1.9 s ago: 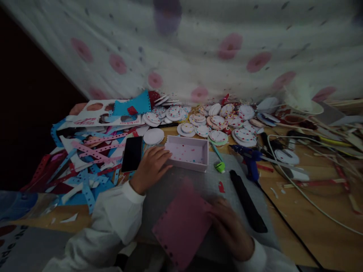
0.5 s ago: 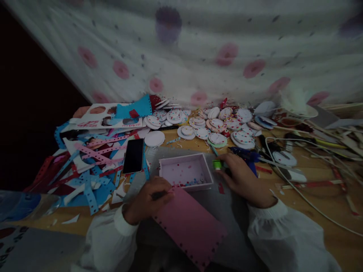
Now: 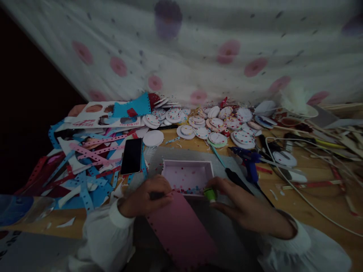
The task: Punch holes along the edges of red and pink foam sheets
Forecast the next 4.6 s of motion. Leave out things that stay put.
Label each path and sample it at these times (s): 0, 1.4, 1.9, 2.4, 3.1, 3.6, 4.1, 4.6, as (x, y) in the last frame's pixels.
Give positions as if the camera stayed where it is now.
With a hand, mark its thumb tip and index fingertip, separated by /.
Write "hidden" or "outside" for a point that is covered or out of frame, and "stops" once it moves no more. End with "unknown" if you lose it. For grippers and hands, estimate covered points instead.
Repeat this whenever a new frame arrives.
pink foam sheet: (180, 230) (173, 201) (174, 203) (174, 205) (176, 203) (180, 206) stops
green hole punch: (210, 195) (183, 166) (182, 169) (182, 171) (183, 174) stops
left hand: (174, 197)/(171, 199) (174, 173)/(166, 183) (173, 174)/(167, 183) (174, 175)/(169, 182) (173, 173)/(169, 181) (176, 176)/(174, 180) stops
right hand: (213, 199)/(208, 190) (183, 174)/(182, 173) (182, 178)/(181, 174) (181, 182)/(180, 177) (181, 185)/(181, 180) (180, 184)/(180, 179) (177, 182)/(178, 181) (179, 182)/(181, 181)

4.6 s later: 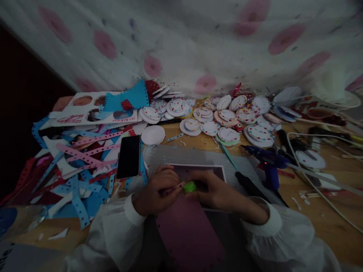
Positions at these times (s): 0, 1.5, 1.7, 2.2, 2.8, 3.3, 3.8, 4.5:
pink foam sheet: (187, 230) (179, 229) (180, 233) (187, 237) (188, 236) (185, 233) (186, 235) (187, 239)
left hand: (182, 187)/(179, 195) (181, 187)/(165, 194) (181, 187)/(165, 193) (186, 191)/(166, 194) (199, 201)/(177, 194) (178, 193)/(163, 194) (180, 190)/(166, 192) (194, 217)/(198, 184)
right hand: (185, 196)/(187, 192) (185, 197)/(183, 189) (185, 199)/(180, 188) (187, 197)/(184, 190) (192, 193)/(188, 190) (186, 195)/(185, 189) (187, 198)/(184, 191) (190, 199)/(178, 190)

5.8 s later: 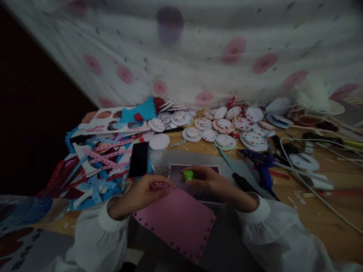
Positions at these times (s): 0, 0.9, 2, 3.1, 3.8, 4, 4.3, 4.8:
pink foam sheet: (177, 221) (178, 234) (183, 211) (188, 214) (189, 203) (192, 198) stops
green hole punch: (188, 175) (190, 185) (209, 195) (170, 164) (184, 159) (186, 161) stops
left hand: (171, 190)/(175, 188) (167, 204)/(171, 208) (158, 186)/(158, 178) (168, 162)/(171, 164) (182, 155)/(188, 156) (188, 160)/(192, 158) (185, 159)/(189, 159) (186, 162)/(189, 159)
right hand: (186, 182)/(181, 173) (189, 193)/(182, 184) (207, 206)/(202, 192) (200, 179)/(192, 174) (194, 166)/(198, 176) (195, 163)/(197, 173) (196, 164)/(200, 174) (194, 165)/(200, 175)

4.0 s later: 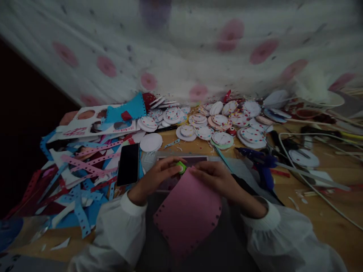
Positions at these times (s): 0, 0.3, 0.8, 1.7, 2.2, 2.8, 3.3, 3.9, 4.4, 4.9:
pink foam sheet: (188, 212) (192, 215) (190, 214) (192, 217) (192, 217) (194, 217) (187, 214) (183, 214) (186, 216) (186, 220)
green hole punch: (180, 167) (180, 167) (181, 168) (181, 170) (182, 171) (182, 171) (181, 175) (181, 170) (180, 172) (182, 174)
left hand: (183, 166)/(187, 163) (179, 165)/(184, 164) (180, 169)/(184, 164) (180, 168)/(185, 165) (181, 169)/(185, 166) (182, 170)/(185, 166) (185, 183)/(186, 170) (184, 177)/(187, 168) (187, 181)/(187, 169) (189, 180)/(187, 172)

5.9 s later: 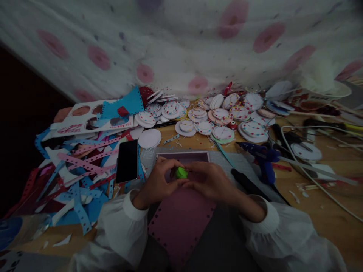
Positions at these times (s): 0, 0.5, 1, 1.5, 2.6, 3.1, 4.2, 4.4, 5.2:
pink foam sheet: (182, 220) (186, 216) (186, 213) (186, 214) (183, 215) (183, 215) (184, 209) stops
green hole punch: (181, 174) (177, 174) (173, 170) (174, 172) (178, 177) (178, 175) (177, 177) stops
left hand: (188, 179)/(185, 173) (186, 184)/(181, 170) (173, 172)/(178, 165) (178, 177)/(179, 167) (183, 188)/(181, 171) (185, 182)/(180, 172) (183, 185)/(180, 174) (182, 187)/(179, 174) (183, 187)/(179, 178)
right hand: (183, 183)/(179, 171) (189, 179)/(197, 186) (189, 178)/(198, 183) (189, 179)/(197, 184) (187, 178)/(197, 183) (187, 177)/(195, 183) (190, 178)/(194, 182) (189, 175)/(191, 181) (188, 172)/(193, 179)

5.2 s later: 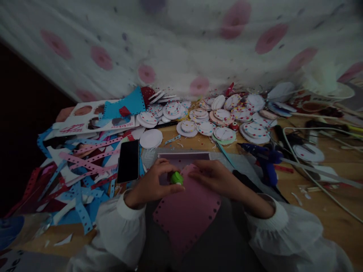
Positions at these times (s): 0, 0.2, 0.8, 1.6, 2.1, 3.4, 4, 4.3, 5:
pink foam sheet: (187, 209) (186, 207) (185, 214) (189, 207) (188, 206) (188, 208) (184, 199) (182, 213) (183, 222)
green hole punch: (177, 179) (178, 175) (181, 178) (179, 181) (178, 181) (182, 176) (167, 180) (166, 192) (173, 180)
left hand: (185, 187)/(181, 178) (185, 184)/(180, 178) (187, 185)/(185, 179) (187, 190)/(182, 179) (185, 192)/(180, 181) (187, 183)/(187, 174) (173, 186)/(173, 179) (172, 202)/(171, 193) (176, 192)/(182, 166)
right hand: (190, 172)/(195, 179) (190, 172)/(194, 178) (186, 191)/(183, 170) (194, 174)/(193, 173) (194, 171)/(192, 171) (186, 188)/(188, 168) (194, 173)/(193, 168) (193, 180)/(196, 183) (198, 186)/(195, 186)

